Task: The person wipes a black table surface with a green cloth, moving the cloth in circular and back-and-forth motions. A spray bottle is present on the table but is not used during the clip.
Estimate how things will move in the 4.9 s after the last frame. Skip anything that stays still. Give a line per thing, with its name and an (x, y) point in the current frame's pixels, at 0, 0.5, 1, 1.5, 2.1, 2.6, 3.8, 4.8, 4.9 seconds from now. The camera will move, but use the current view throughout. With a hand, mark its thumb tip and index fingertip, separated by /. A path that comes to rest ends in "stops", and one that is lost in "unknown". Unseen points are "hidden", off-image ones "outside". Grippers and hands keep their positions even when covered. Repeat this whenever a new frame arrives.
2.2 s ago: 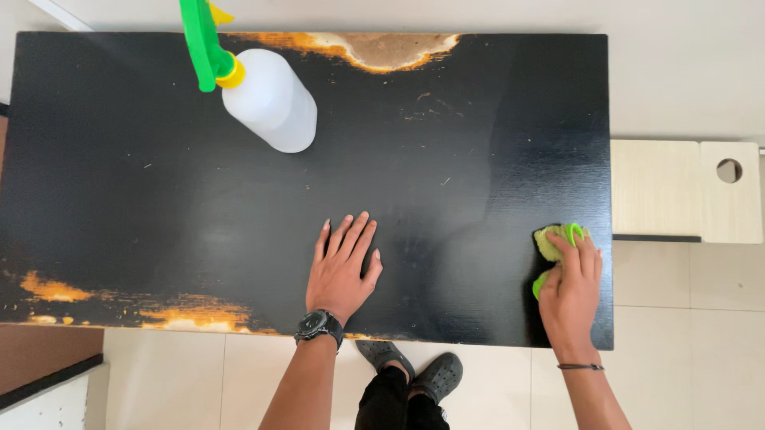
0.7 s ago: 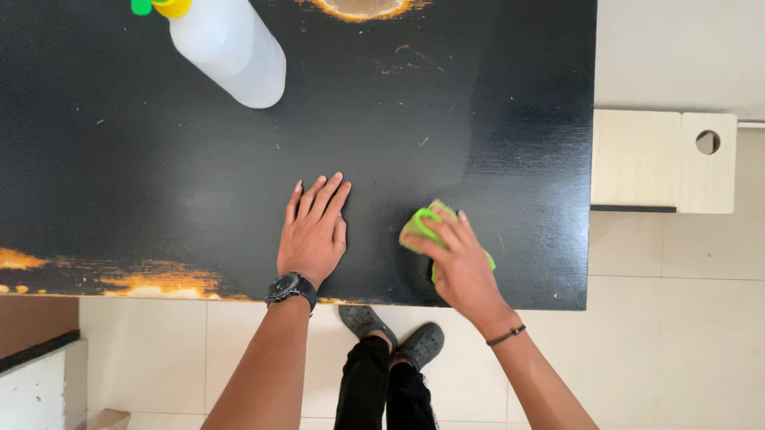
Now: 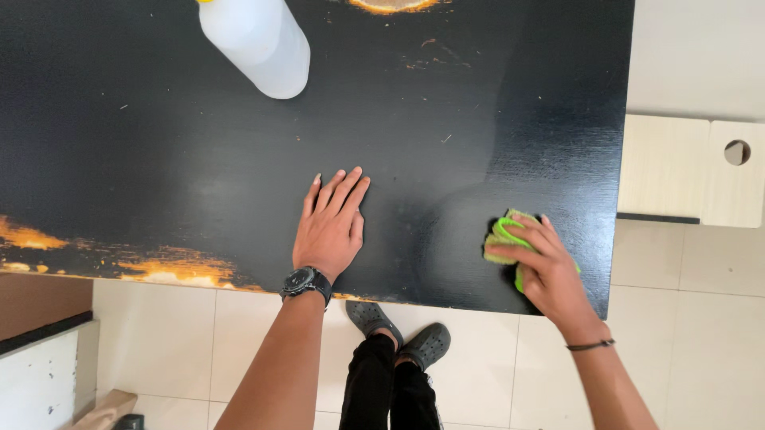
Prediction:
green cloth: (519, 244) (441, 260) (506, 251) (435, 240) (516, 263) (470, 229) (471, 248) (477, 254) (480, 261)
right hand: (530, 261)/(488, 252) (447, 281)/(411, 281) (518, 268)/(481, 267) (444, 259)/(412, 262) (522, 280)/(492, 279) (478, 245)/(441, 248) (480, 266)/(448, 270) (479, 268)/(453, 272) (481, 276)/(457, 280)

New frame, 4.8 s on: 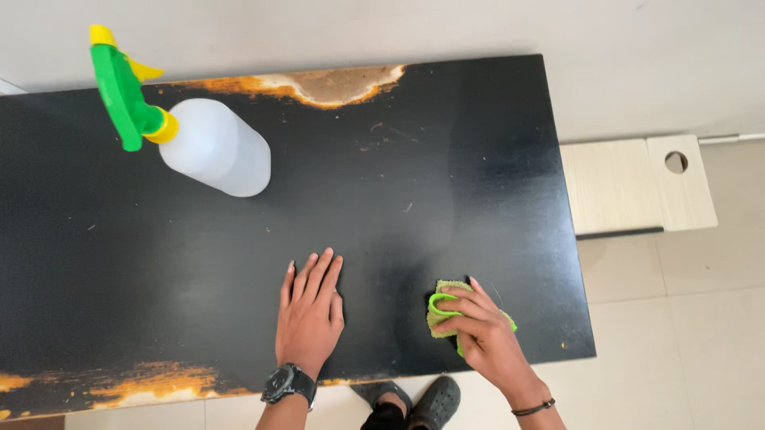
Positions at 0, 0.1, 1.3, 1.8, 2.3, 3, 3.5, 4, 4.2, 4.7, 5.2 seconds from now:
green cloth: (455, 311) (459, 317) (487, 294) (450, 204) (463, 270) (421, 240) (473, 218) (410, 229) (428, 272) (452, 212) (417, 268)
left hand: (331, 292)/(336, 259) (332, 292)/(336, 258) (329, 202)/(327, 178) stops
right hand: (460, 324)/(437, 333) (464, 332)/(442, 340) (492, 302)/(471, 299) (452, 211)/(432, 202) (465, 279)/(448, 273) (423, 250)/(405, 249) (482, 224)/(464, 218) (411, 242)/(397, 244) (430, 287)/(418, 288) (457, 221)/(443, 213) (421, 284)/(408, 283)

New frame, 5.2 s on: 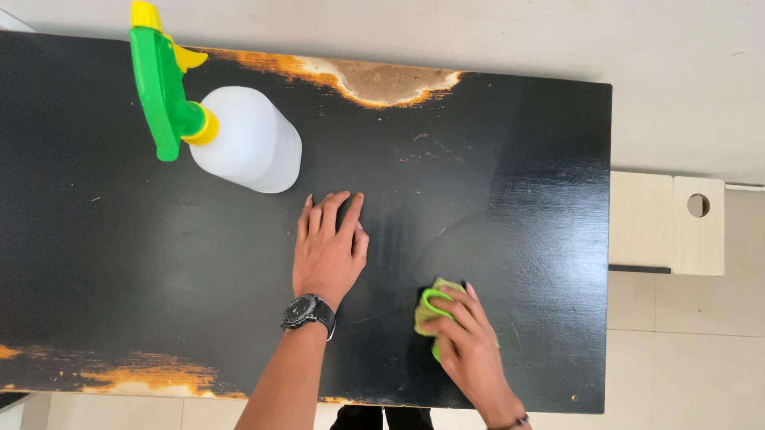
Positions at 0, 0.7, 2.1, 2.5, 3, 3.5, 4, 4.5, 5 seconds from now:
green cloth: (442, 312) (487, 223) (462, 238) (527, 244) (500, 212) (480, 219) (494, 204) (489, 204) (504, 225)
left hand: (355, 225)/(357, 196) (353, 222)/(354, 193) (401, 124)/(404, 92) (410, 103)/(415, 76) (417, 109)/(420, 84) (415, 113)/(419, 90) (413, 119)/(416, 97) (411, 126)/(412, 94) (405, 134)/(402, 100)
right hand: (444, 330)/(430, 328) (489, 231)/(469, 223) (453, 255)/(439, 239) (521, 255)/(510, 237) (490, 219)/(477, 204) (473, 231)/(459, 219) (482, 215)/(470, 202) (482, 213)/(469, 198) (496, 227)/(489, 211)

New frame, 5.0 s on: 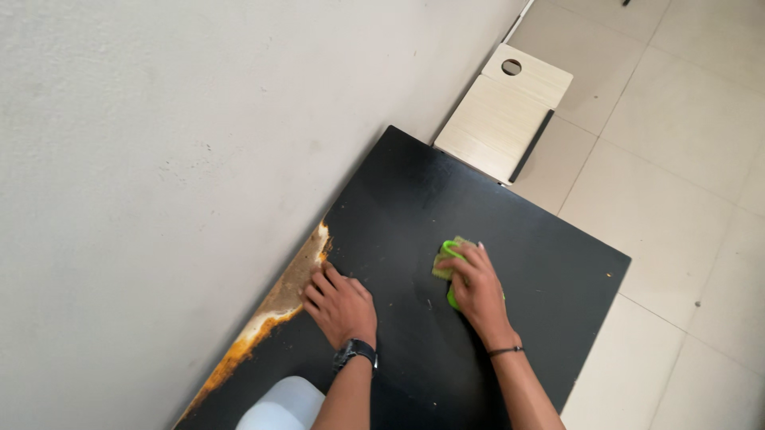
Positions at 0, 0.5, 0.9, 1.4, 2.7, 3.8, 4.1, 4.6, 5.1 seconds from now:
green cloth: (455, 264) (427, 262) (467, 295) (458, 275) (394, 270) (371, 250) (369, 294) (392, 225) (355, 245)
left hand: (347, 277)/(323, 262) (351, 280)/(323, 259) (356, 268)/(330, 251) (343, 294)/(330, 269) (328, 300)/(316, 280) (332, 306)/(317, 283) stops
right hand: (453, 270)/(439, 266) (418, 278)/(408, 259) (460, 304)/(451, 289) (451, 283)/(444, 268) (390, 277)/(383, 267) (367, 257)/(358, 251) (370, 309)/(357, 305) (389, 230)/(381, 220) (355, 259)/(341, 248)

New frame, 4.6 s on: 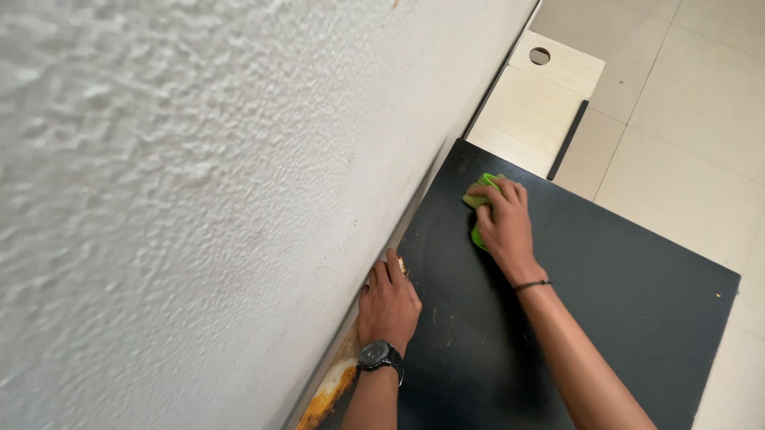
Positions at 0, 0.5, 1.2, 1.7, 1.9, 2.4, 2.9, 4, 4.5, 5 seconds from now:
green cloth: (488, 201) (449, 218) (506, 215) (442, 225) (457, 261) (492, 198) (463, 244) (476, 253) (541, 275) (490, 226)
left hand: (402, 279)/(386, 250) (406, 281)/(390, 252) (410, 282)/(393, 252) (409, 282)/(395, 252) (410, 282)/(396, 252) (408, 280)/(392, 250) (414, 278)/(402, 251) (418, 282)/(402, 254) (417, 280)/(400, 251) (409, 279)/(394, 252)
right hand: (483, 205)/(473, 193) (445, 234)/(432, 218) (500, 222)/(493, 208) (439, 244)/(427, 227) (450, 280)/(439, 262) (485, 206)/(476, 187) (456, 266)/(448, 242) (466, 271)/(457, 246) (537, 291)/(531, 268) (479, 236)/(476, 216)

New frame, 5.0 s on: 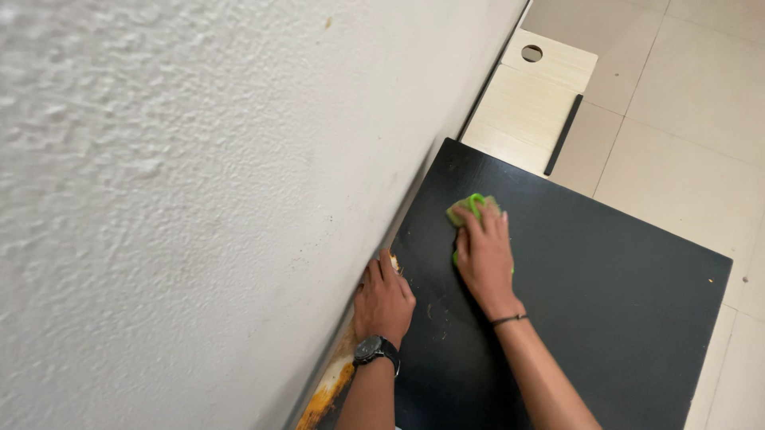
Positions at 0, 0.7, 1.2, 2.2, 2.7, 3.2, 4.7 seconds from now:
green cloth: (473, 217) (517, 213) (439, 255) (454, 239) (531, 264) (498, 227) (484, 183)
left hand: (396, 275)/(381, 249) (392, 271)/(377, 245) (393, 272)/(378, 247) (396, 271)/(380, 245) (399, 265)/(380, 243) (391, 258)/(376, 237) (381, 181)/(366, 159)
right hand: (463, 229)/(458, 209) (514, 223)/(505, 205) (441, 274)/(423, 254) (448, 254)/(438, 233) (534, 281)/(517, 255) (497, 246)/(482, 218) (493, 201)/(465, 183)

